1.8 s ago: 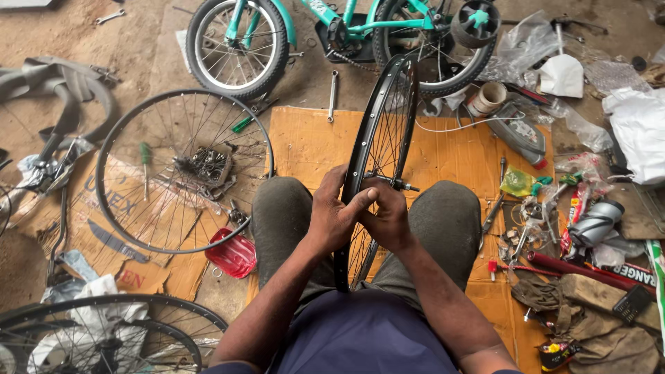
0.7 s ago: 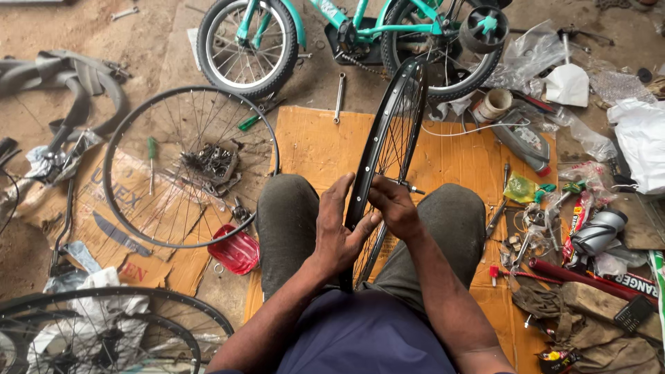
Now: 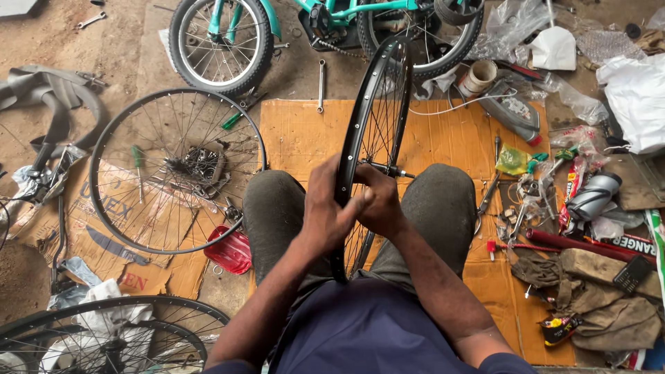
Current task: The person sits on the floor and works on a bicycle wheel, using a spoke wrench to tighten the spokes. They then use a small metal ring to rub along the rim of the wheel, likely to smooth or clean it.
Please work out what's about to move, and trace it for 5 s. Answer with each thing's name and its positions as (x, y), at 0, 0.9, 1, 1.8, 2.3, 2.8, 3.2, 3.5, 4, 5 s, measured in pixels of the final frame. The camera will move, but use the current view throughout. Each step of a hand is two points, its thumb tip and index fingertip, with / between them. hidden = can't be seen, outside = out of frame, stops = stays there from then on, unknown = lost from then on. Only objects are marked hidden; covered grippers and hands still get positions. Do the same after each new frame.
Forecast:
left hand: (368, 194)/(344, 153) (362, 191)/(335, 152) (363, 175)/(340, 139) (363, 194)/(340, 158) (368, 190)/(341, 152) (367, 167)/(347, 132) (368, 168)/(351, 135) (368, 181)/(350, 148) (374, 180)/(351, 142) (369, 204)/(344, 164)
right hand: (340, 193)/(346, 175) (347, 195)/(339, 182) (341, 206)/(346, 190) (356, 195)/(357, 186) (357, 183)/(347, 169) (340, 208)/(343, 187) (342, 190)/(349, 183) (367, 188)/(369, 182) (360, 198)/(357, 188) (363, 199)/(354, 187)

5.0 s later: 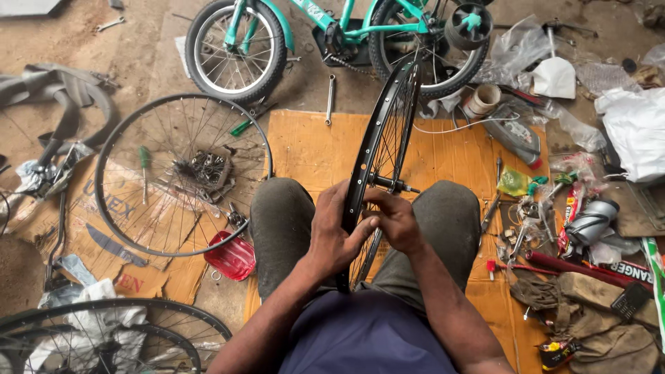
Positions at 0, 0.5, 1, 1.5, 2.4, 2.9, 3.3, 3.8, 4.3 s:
black spoked bicycle wheel: (380, 177) (378, 173) (381, 174) (380, 176) (391, 177) (392, 180) (392, 176) (370, 169) (176, 111)
small metal ring spoke wrench: hidden hidden hidden hidden (379, 200) (390, 197) (414, 180) (441, 162) (411, 171)
left hand: (375, 216)/(354, 175) (377, 203)/(359, 166) (378, 202)/(361, 169) (380, 203)/(357, 164) (390, 212)/(373, 168) (395, 216)/(376, 168) (392, 210)/(381, 177) (378, 188)/(370, 159) (112, 119)/(114, 121)
right hand: (368, 210)/(360, 198) (357, 216)/(355, 196) (354, 203)/(361, 198) (379, 189)/(374, 177) (385, 198)/(380, 192) (372, 196)/(378, 178) (373, 193)/(372, 181) (442, 165)/(447, 161) (413, 173)/(417, 171)

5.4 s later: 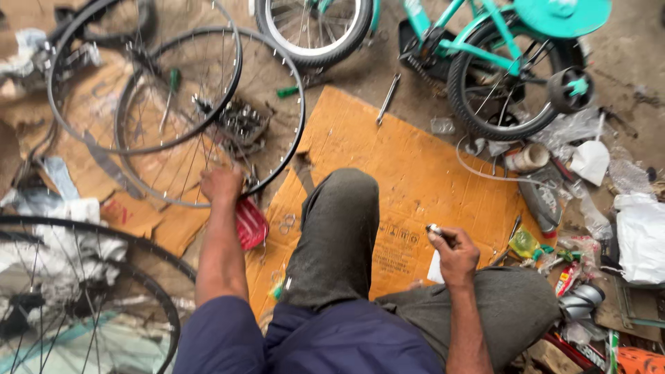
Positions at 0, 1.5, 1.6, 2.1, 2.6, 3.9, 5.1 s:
black spoked bicycle wheel: (57, 306) (83, 328) (96, 315) (143, 266) (597, 113) (544, 321) (548, 342)
small metal ring spoke wrench: (436, 232) (405, 214) (405, 214) (427, 202) (524, 188) (594, 354) (539, 310)
left hand: (238, 163)/(219, 172) outside outside (86, 301)/(51, 272) (480, 182)/(468, 87) (448, 200)/(456, 201) (425, 329)/(417, 333)
right hand: (432, 236)/(438, 231) (404, 219)/(406, 212) (405, 219)/(407, 213) (435, 204)/(430, 200) (540, 193)/(527, 186) (603, 360)/(599, 360) (531, 310)/(544, 314)

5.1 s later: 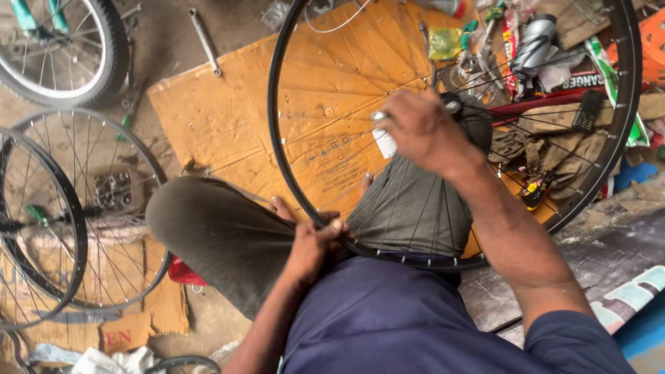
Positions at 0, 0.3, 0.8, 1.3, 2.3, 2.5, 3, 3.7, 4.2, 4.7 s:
black spoked bicycle wheel: (453, 106) (443, 90) (457, 97) (449, 101) (454, 80) (449, 83) (451, 87) (436, 86) (441, 92) (431, 93)
small metal ring spoke wrench: (380, 117) (428, 39) (326, 130) (321, 132) (368, 67) (363, 73) (364, 80) (327, 174) (319, 173) (309, 179)
left hand: (336, 220)/(340, 224) (259, 77)/(241, 51) (285, 100)/(294, 94) (271, 121)/(292, 119) (266, 80)/(274, 68) (269, 106)/(288, 104) (269, 131)/(292, 126) (265, 98)/(274, 92) (305, 102)/(290, 78) (301, 98)/(287, 74)
right hand: (376, 124)/(386, 116) (426, 57)/(431, 55) (325, 139)/(331, 131) (319, 143)/(327, 133) (369, 73)/(379, 68) (362, 85)/(373, 77) (358, 92)/(369, 82) (328, 186)/(330, 176) (334, 179)/(320, 168) (324, 187)/(313, 178)

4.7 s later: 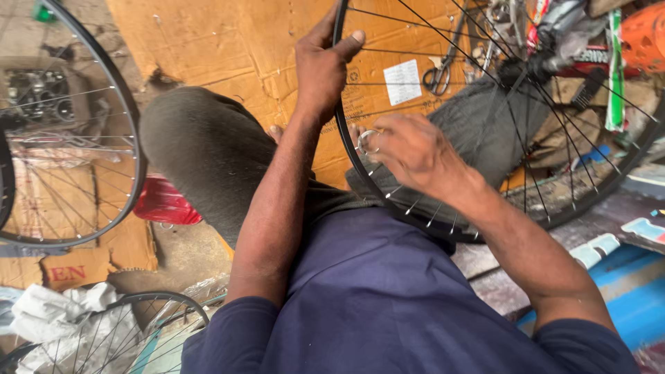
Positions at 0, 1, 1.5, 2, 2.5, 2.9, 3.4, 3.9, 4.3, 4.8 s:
small metal ring spoke wrench: (367, 142) (370, 142) (390, 145) (369, 154) (366, 156) (365, 156) (385, 119) (370, 150) (367, 155) (369, 157)
left hand: (362, 38)/(348, 0) (369, 42)/(353, 3) (360, 26)/(352, 25) (357, 34)/outside (353, 28)/(346, 23) (352, 27)/(348, 20) (359, 43)/(340, 7) (356, 32)/(350, 9) stops
right hand: (379, 155)/(376, 144) (379, 160)/(377, 140) (394, 152)/(390, 140) (382, 147)/(370, 138) (372, 152)/(367, 144) (371, 152)/(362, 138) (396, 139)/(393, 124) (374, 154)/(373, 145) (374, 148)/(368, 133) (375, 162)/(365, 142)

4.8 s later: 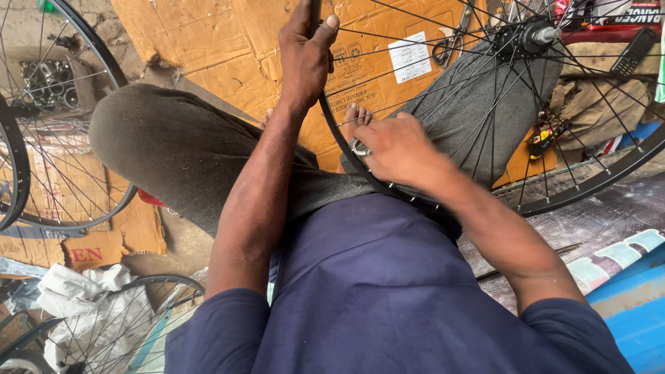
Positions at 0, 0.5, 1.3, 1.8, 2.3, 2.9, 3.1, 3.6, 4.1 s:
black spoked bicycle wheel: (522, 39) (517, 40) (519, 43) (516, 46) (520, 42) (520, 45) (517, 51) (540, 53) (530, 45)
small metal ring spoke wrench: (361, 148) (359, 148) (366, 153) (367, 156) (367, 154) (362, 124) (348, 132) (368, 151) (367, 146)
left hand: (333, 19)/outside (339, 20)/outside (337, 20)/(334, 5) (338, 20)/outside (335, 20)/outside (338, 17)/(332, 5) (346, 18)/(330, 3) (344, 3)/(344, 19) (339, 1)/(337, 12)
right hand: (367, 152)/(355, 132) (371, 166)/(363, 145) (383, 160)/(378, 152) (377, 153)/(370, 137) (374, 158)/(366, 138) (374, 131)/(365, 119) (351, 138)/(346, 124) (377, 162)/(366, 145) (379, 152)/(372, 142)

